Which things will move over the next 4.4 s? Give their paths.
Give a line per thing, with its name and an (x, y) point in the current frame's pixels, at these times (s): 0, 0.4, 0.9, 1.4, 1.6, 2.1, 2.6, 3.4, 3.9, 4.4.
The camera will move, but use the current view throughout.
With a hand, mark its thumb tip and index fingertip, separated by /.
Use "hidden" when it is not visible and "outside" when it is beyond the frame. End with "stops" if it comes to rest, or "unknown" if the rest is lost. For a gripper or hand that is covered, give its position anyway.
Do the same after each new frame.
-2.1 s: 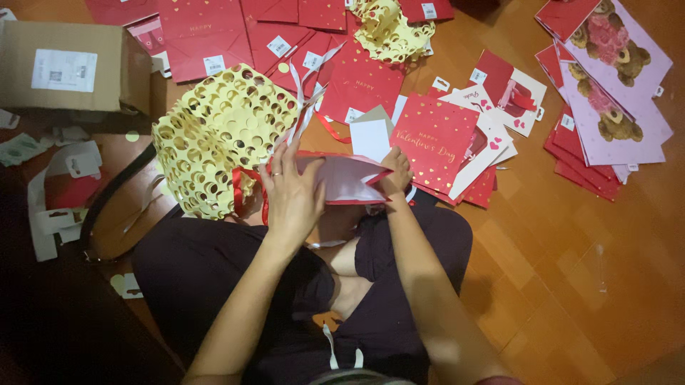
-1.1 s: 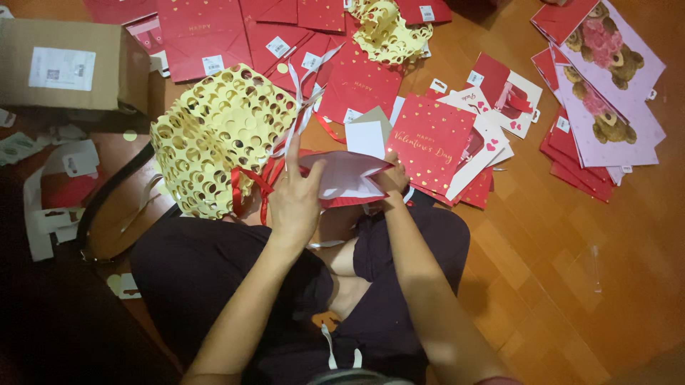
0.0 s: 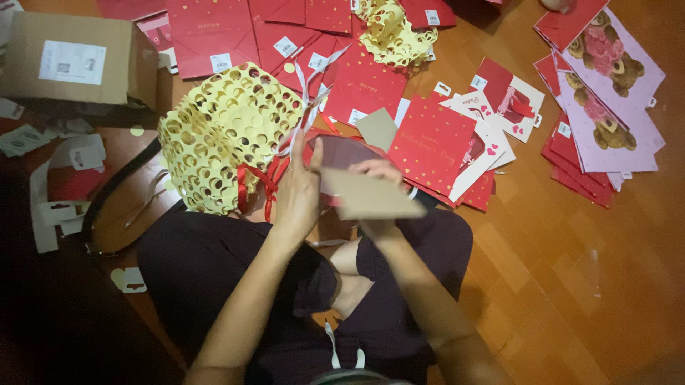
red Valentine's gift bag with gold hearts: (342, 163) (351, 166) (350, 170) (338, 163) (334, 176) (334, 188) (332, 189) (332, 165) (349, 174) (340, 171)
white and grey cardboard insert: (371, 195) (353, 171) hidden hidden hidden hidden hidden hidden hidden hidden
left hand: (311, 188)/(319, 141) (307, 192)/(318, 158) (311, 196)/(318, 164) (335, 196)/(341, 164) (339, 196)/(341, 167) (329, 195)/(330, 166) (326, 195)/(333, 163) (311, 175)/(306, 140) (335, 182)/(305, 125) (329, 168)/(311, 148)
right hand: (366, 180)/(374, 175) (395, 180)/(388, 169) (347, 164)/(347, 160) (315, 175)/(311, 165) (319, 181)/(314, 167) (310, 188)/(304, 165) (304, 187)/(294, 162) (337, 174)/(336, 148) (365, 182)/(385, 145) (354, 170)/(358, 157)

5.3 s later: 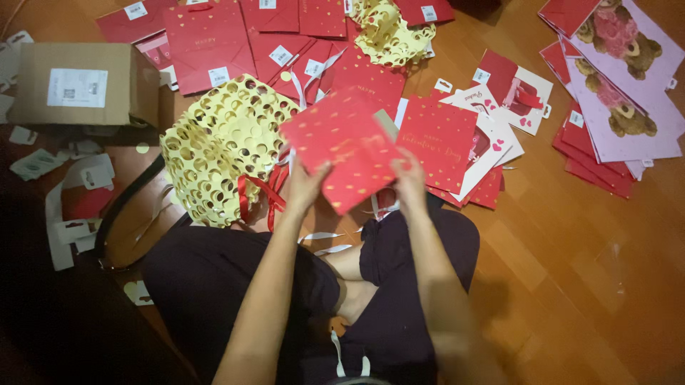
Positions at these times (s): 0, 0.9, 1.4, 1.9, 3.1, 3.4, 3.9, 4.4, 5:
red Valentine's gift bag with gold hearts: (342, 148) (430, 157) stops
red Valentine's gift bag with gold hearts: (369, 80) (369, 80) (365, 89) (329, 125) (353, 154) (355, 166) (332, 212) (341, 209) (354, 199)
left hand: (329, 161)/(309, 144) (351, 197)/(345, 188) (356, 189)/(350, 178) (351, 163)/(305, 129) (327, 158)/(322, 138) (332, 160)/(296, 136) (341, 191)/(329, 176) (346, 212)/(345, 192) (351, 220)/(347, 194)
right hand: (392, 156)/(399, 141) (345, 125)/(351, 105) (333, 120)/(349, 70) (338, 126)/(344, 123) (392, 150)/(402, 137) (391, 164)/(401, 144) (346, 222)/(350, 192) (341, 225)/(349, 192) (358, 212)/(364, 186)

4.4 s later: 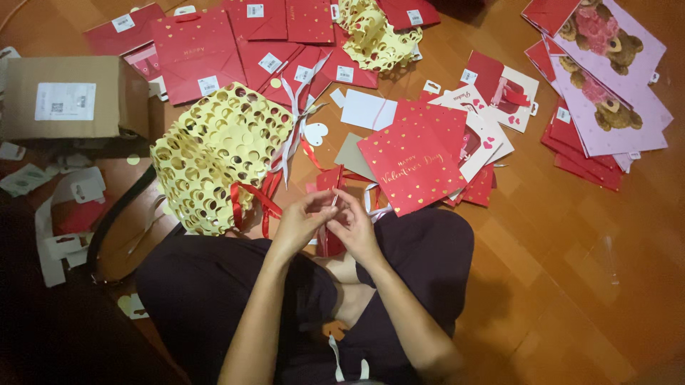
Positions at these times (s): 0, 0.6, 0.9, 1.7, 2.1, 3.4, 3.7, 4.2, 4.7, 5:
red Valentine's gift bag with gold hearts: (330, 209) (342, 199) (339, 199) (334, 209) (326, 204) (317, 175) (312, 173) (323, 177) (332, 175) (346, 184)
grey cardboard insert: (354, 155) (354, 155) (354, 155) (354, 155) (354, 155) hidden hidden (383, 154) (365, 188) hidden
left hand: (334, 211)/(332, 192) (339, 219)/(334, 193) (329, 212)/(326, 195) (357, 249)/(369, 214) (344, 250)/(366, 210) (302, 196)/(305, 183) (305, 196)/(303, 174) (308, 203)/(310, 163) (299, 210)/(286, 158) (303, 220)/(309, 164)
right hand: (329, 224)/(336, 191) (346, 210)/(351, 185) (349, 210)/(352, 191) (331, 220)/(321, 215) (326, 223)/(318, 210) (357, 151)/(353, 132) (359, 145)/(360, 133) (405, 156)/(403, 146) (360, 210)/(343, 197) (319, 181)/(320, 175)

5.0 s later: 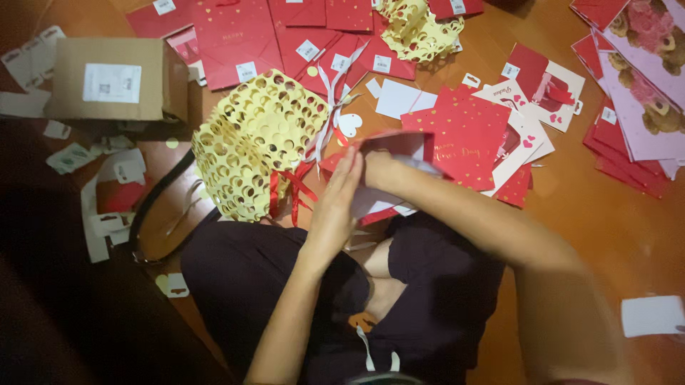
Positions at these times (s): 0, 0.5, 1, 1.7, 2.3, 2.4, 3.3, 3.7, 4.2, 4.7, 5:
red Valentine's gift bag with gold hearts: (385, 174) (377, 180) (384, 189) (371, 154) (372, 145) (362, 151) (362, 146) (481, 152) stops
left hand: (347, 207)/(358, 154) (330, 197)/(340, 147) (337, 203)/(352, 156) (361, 182)/(322, 126) (368, 164)/(344, 130) (360, 166)/(341, 147) (345, 140)/(331, 124) (387, 172)/(380, 161) (379, 176)/(373, 165) (395, 166)/(395, 159) (412, 159)/(414, 152)
right hand: (356, 170)/(357, 165) (340, 164)/(338, 156) (346, 193)/(338, 166) (410, 173)/(434, 124) (389, 161)/(396, 150) (390, 162)/(396, 151) (399, 144)/(405, 128) (505, 143)/(531, 129) (411, 153)/(426, 117) (379, 68)/(385, 52) (380, 48)/(376, 29)

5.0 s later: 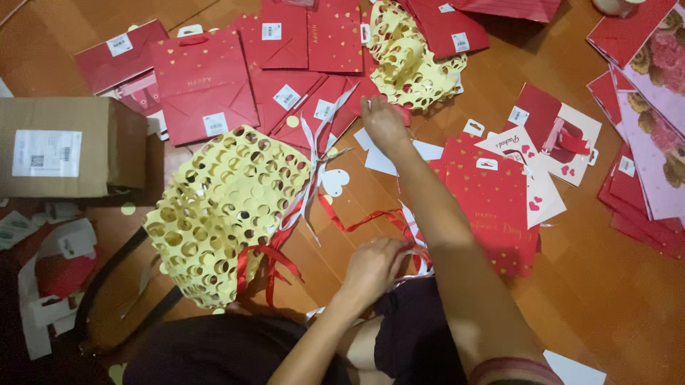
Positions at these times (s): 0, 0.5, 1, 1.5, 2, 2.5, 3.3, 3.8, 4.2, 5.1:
red gift bag with red ribbon handles: (375, 98) (422, 156) (395, 237) (363, 230) (375, 260) (376, 275) (372, 304) (373, 275) (382, 279) (374, 270)
white and grey cardboard insert: (394, 158) (394, 158) (394, 158) (394, 158) (394, 158) (394, 158) (394, 158) (394, 158) (407, 172) (496, 170)
left hand: (403, 256)/(406, 246) (368, 230)/(373, 223) (365, 264)/(360, 233) (335, 267)/(342, 238) (403, 331)/(375, 278) (373, 368)/(383, 340) (336, 331)/(349, 311) (350, 325)/(357, 298) (354, 321)/(349, 286) (362, 329)/(343, 291)
right hand: (366, 111)/(362, 88) (395, 186)/(393, 170) (390, 307)/(387, 286) (411, 248)/(428, 232) (396, 304)/(388, 301) (347, 313)/(342, 294) (428, 180)/(422, 181) (401, 189)/(428, 142) (412, 177)/(433, 159) (500, 252)/(523, 228)

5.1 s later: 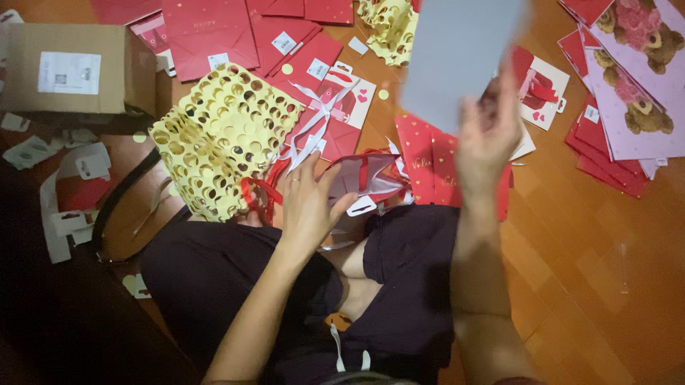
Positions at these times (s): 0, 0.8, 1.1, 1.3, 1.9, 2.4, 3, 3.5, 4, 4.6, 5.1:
red gift bag with red ribbon handles: (364, 184) (349, 158) (349, 204) (358, 204) (351, 202) (353, 201) (361, 194) (324, 210) (313, 206) (370, 191) (351, 190)
white and grey cardboard insert: (460, 59) (338, 191) hidden hidden hidden hidden hidden hidden hidden hidden hidden
left hand: (351, 198)/(336, 166) (314, 200)/(312, 155) (300, 217)/(295, 169) (315, 240)/(314, 189) (299, 242)/(305, 195) (299, 243)/(306, 199) (303, 229)/(307, 185) (267, 246)/(275, 207) (306, 246)/(299, 181) (376, 203)/(368, 167) (329, 204)/(306, 171)
right hand: (460, 112)/(476, 85) (373, 184)/(360, 172) (393, 224)/(392, 222) (370, 224)/(373, 229) (335, 206)/(344, 195) (332, 173)/(335, 165) (331, 197)/(329, 193) (300, 201)/(300, 185) (312, 265)/(310, 199) (394, 220)/(425, 176) (378, 202)/(384, 176)

